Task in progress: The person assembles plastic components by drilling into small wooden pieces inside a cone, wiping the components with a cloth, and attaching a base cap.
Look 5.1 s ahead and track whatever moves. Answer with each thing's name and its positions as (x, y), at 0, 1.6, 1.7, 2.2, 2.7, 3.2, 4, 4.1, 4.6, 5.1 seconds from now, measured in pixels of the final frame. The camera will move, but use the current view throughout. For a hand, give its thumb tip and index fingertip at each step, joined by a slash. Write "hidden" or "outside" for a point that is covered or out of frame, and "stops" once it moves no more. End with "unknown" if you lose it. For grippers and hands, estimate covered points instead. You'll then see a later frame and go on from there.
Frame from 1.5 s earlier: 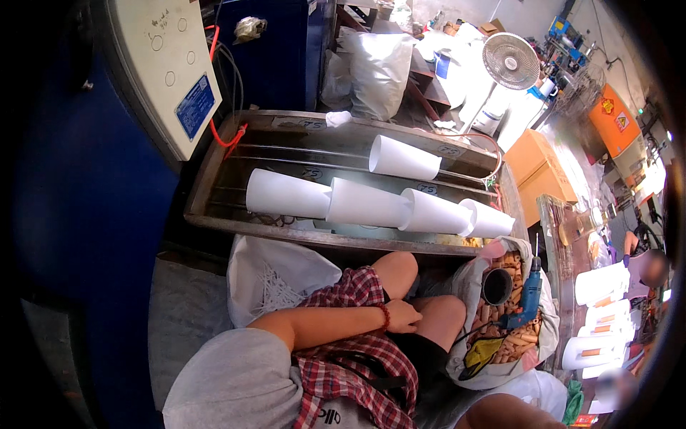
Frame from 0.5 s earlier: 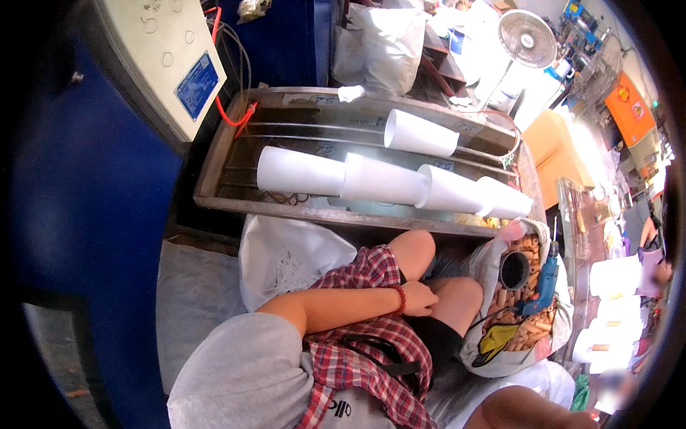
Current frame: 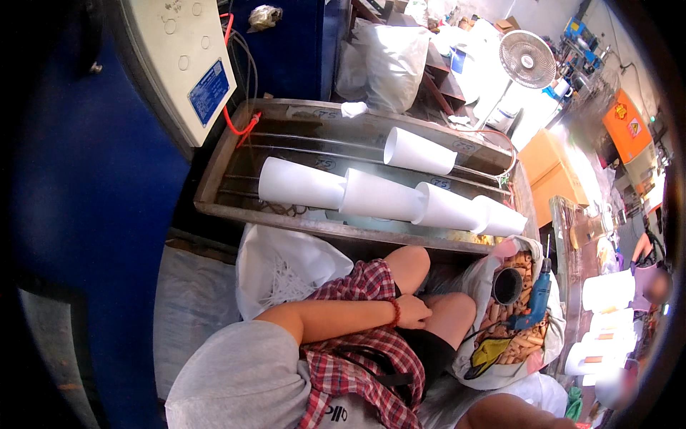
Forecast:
white plastic jug body: hidden (192, 299) (199, 290) (203, 286) (207, 282) (214, 265) (299, 284) (295, 287) (323, 223) (344, 133)
left hand: (423, 325)/(420, 317) (211, 299)/(194, 289) (225, 301)/(215, 283) (246, 296)/(243, 289) (174, 267)/(174, 278) (177, 236)/(200, 242) (258, 253)/(273, 262) (256, 256)/(271, 264) (253, 184)/(276, 187) (300, 111)/(303, 122)

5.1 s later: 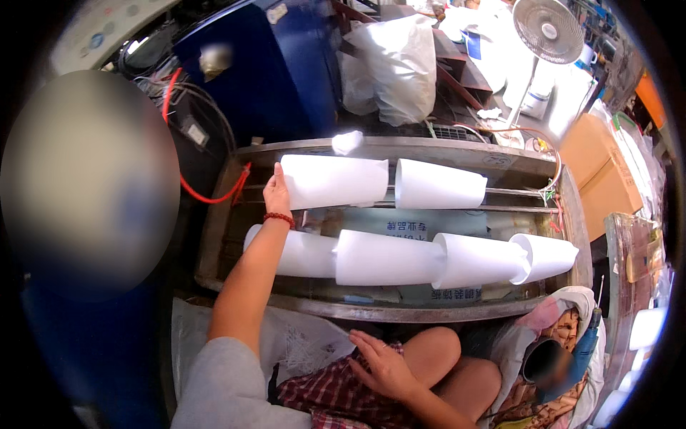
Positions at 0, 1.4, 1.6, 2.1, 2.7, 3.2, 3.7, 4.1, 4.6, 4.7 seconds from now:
white plastic jug body: (333, 181) (350, 185) stops
white plastic jug body: (544, 258) (532, 243) (515, 241) (471, 249) (454, 212) (446, 230) (461, 260) (438, 314) (414, 308) (420, 329)
yellow cloth: outside outside outside outside (505, 422) (576, 409) (340, 298) (355, 281) (497, 367) (490, 399)
left hand: (276, 165)/(288, 172) (562, 272)/(571, 268) (547, 268)/(550, 266) (513, 264)/(510, 224) (431, 161)/(418, 176) (409, 240)/(404, 222) (374, 291)/(360, 250) (382, 336)/(361, 311) (346, 308)/(361, 286) (354, 317)/(379, 305)
right hand: (355, 363)/(356, 338) (350, 369)/(349, 353) (351, 367)/(349, 353) (375, 344)/(375, 328) outside/(518, 422) (577, 423)/(585, 407) (387, 290)/(387, 260) (389, 307)/(374, 276) (481, 376)/(506, 369) (477, 409)/(496, 408)

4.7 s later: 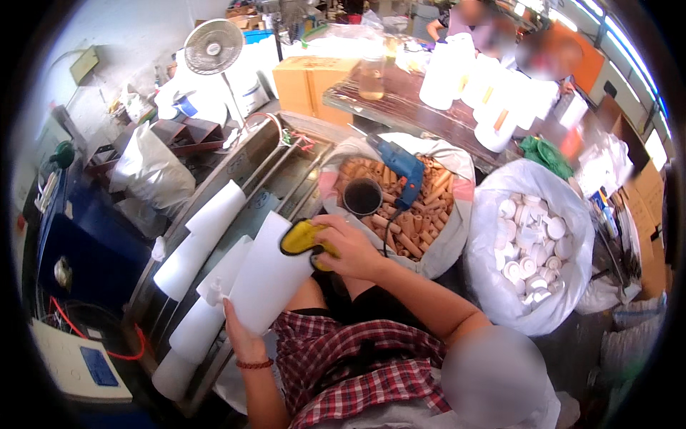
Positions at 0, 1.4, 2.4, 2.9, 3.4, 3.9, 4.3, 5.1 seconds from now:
white plastic jug body: (267, 273) (316, 313) (326, 319) (332, 322) (332, 324) (332, 322) (338, 322) (307, 297)
yellow cloth: (305, 239) (418, 234) stops
wooden handle piece: hidden hidden (289, 310) (295, 314) (292, 312) hidden hidden (259, 281)
left hand: (222, 301)/(233, 288) (275, 312)/(258, 303) (307, 335)/(270, 312) (315, 337)/(277, 313) (316, 335)/(276, 313) (315, 339)/(277, 316) (312, 346)/(282, 319) (268, 283)/(260, 277)
right hand: (324, 253)/(322, 237) (355, 264)/(351, 250) (292, 322)/(290, 306) (293, 330)/(301, 316) (292, 329)/(297, 313) (298, 334)/(304, 315) (292, 345)/(293, 333) (532, 314)/(549, 295)

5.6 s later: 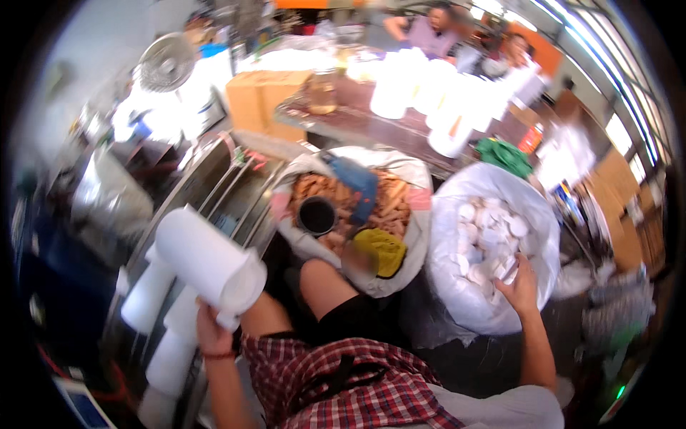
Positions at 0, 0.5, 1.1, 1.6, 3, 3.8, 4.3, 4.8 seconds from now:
white plastic jug body: (209, 260) (211, 268) (212, 268) (215, 266) (223, 273) (217, 276) (212, 278) (220, 276)
wooden handle piece: (222, 314) (224, 317) (225, 320) (225, 320) (227, 326) stops
white plastic cap: (508, 272) (245, 266) (253, 260) (264, 258) (261, 278) (256, 274) (255, 278) (259, 281)
left hand: (205, 292)/(215, 286) (221, 305)/(226, 298) (222, 307)/(225, 300) (221, 308)/(223, 302) (225, 314)/(230, 304) (222, 315)/(226, 306) (220, 317)/(220, 310) (226, 316)/(229, 307)
right hand: (499, 285)/(517, 257) (259, 291)/(244, 242) (249, 274)/(258, 226) (255, 254)/(265, 217) (293, 295)/(273, 301) (274, 295)/(247, 256) (281, 289)/(248, 258) (267, 282)/(244, 270)

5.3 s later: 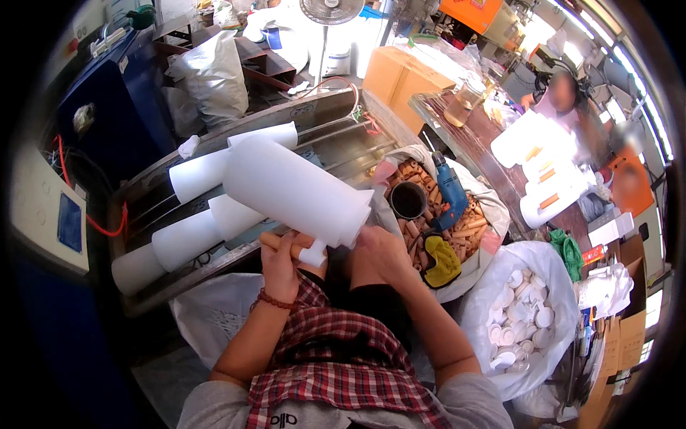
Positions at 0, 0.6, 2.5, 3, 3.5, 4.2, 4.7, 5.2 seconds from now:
white plastic jug body: (295, 192) (288, 183) (329, 294) (329, 294) (329, 294) (329, 294) (309, 298) (294, 285)
blue electric drill: (450, 190) (450, 190) (469, 226) (419, 249) (418, 249) (418, 250) (413, 256) (410, 261)
wooden handle piece: (280, 245) (273, 243) (323, 256) (323, 256) (323, 256) (323, 256) (292, 255) (289, 237)
small black screw: hidden hidden hidden (327, 208) (332, 207) (334, 206) (313, 229) (305, 243)
left hand: (288, 234)/(286, 226) (285, 231)/(278, 224) (402, 202)/(402, 200) (320, 203)/(323, 204) (326, 205)/(328, 205) (331, 209)/(328, 207) (297, 262)/(292, 261) (293, 241)/(288, 240)
right hand: (360, 237)/(363, 232) (342, 248)/(345, 231) (468, 250)/(455, 249) (432, 270)/(421, 270) (433, 272)/(421, 271) (433, 272)/(421, 271) (436, 274)/(421, 277) (435, 277)/(419, 276)

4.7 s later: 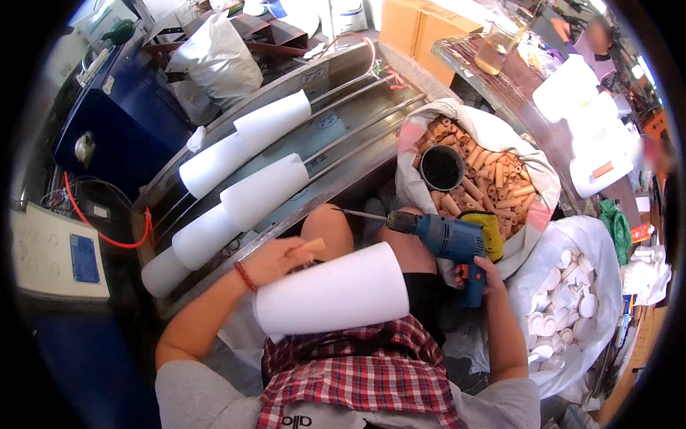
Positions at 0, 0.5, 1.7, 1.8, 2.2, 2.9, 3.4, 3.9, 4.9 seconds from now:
white plastic jug body: (332, 292) (314, 279) (332, 314) (338, 306) (347, 304) (346, 312) (335, 199) (351, 188) (349, 176)
blue electric drill: (450, 239) (447, 246) (455, 252) (454, 250) (502, 212) (498, 166) stops
wooden handle piece: (308, 249) (303, 228) (325, 257) (325, 255) (321, 261) (313, 267) (320, 255) (327, 244) (349, 241)
white plastic cap: hidden hidden hidden hidden hidden hidden (327, 284) (404, 230) (422, 198)
small black screw: (337, 209) (329, 227) hidden hidden hidden hidden hidden hidden hidden
left hand: (313, 256)/(310, 252) (308, 233)/(305, 230) (331, 268)/(326, 257) (336, 270)/(332, 253) (339, 277)/(322, 264) (326, 278)/(316, 273) (293, 195)/(295, 202) (328, 221)/(334, 211) (336, 220)/(341, 204)
right hand: (476, 258)/(460, 258) (475, 263)/(459, 258) (485, 269)/(473, 257) (488, 270)/(474, 257) (522, 237)/(504, 233) (503, 229)/(507, 219) (532, 355)/(542, 337) (553, 325)/(581, 299) (496, 310)/(514, 285)

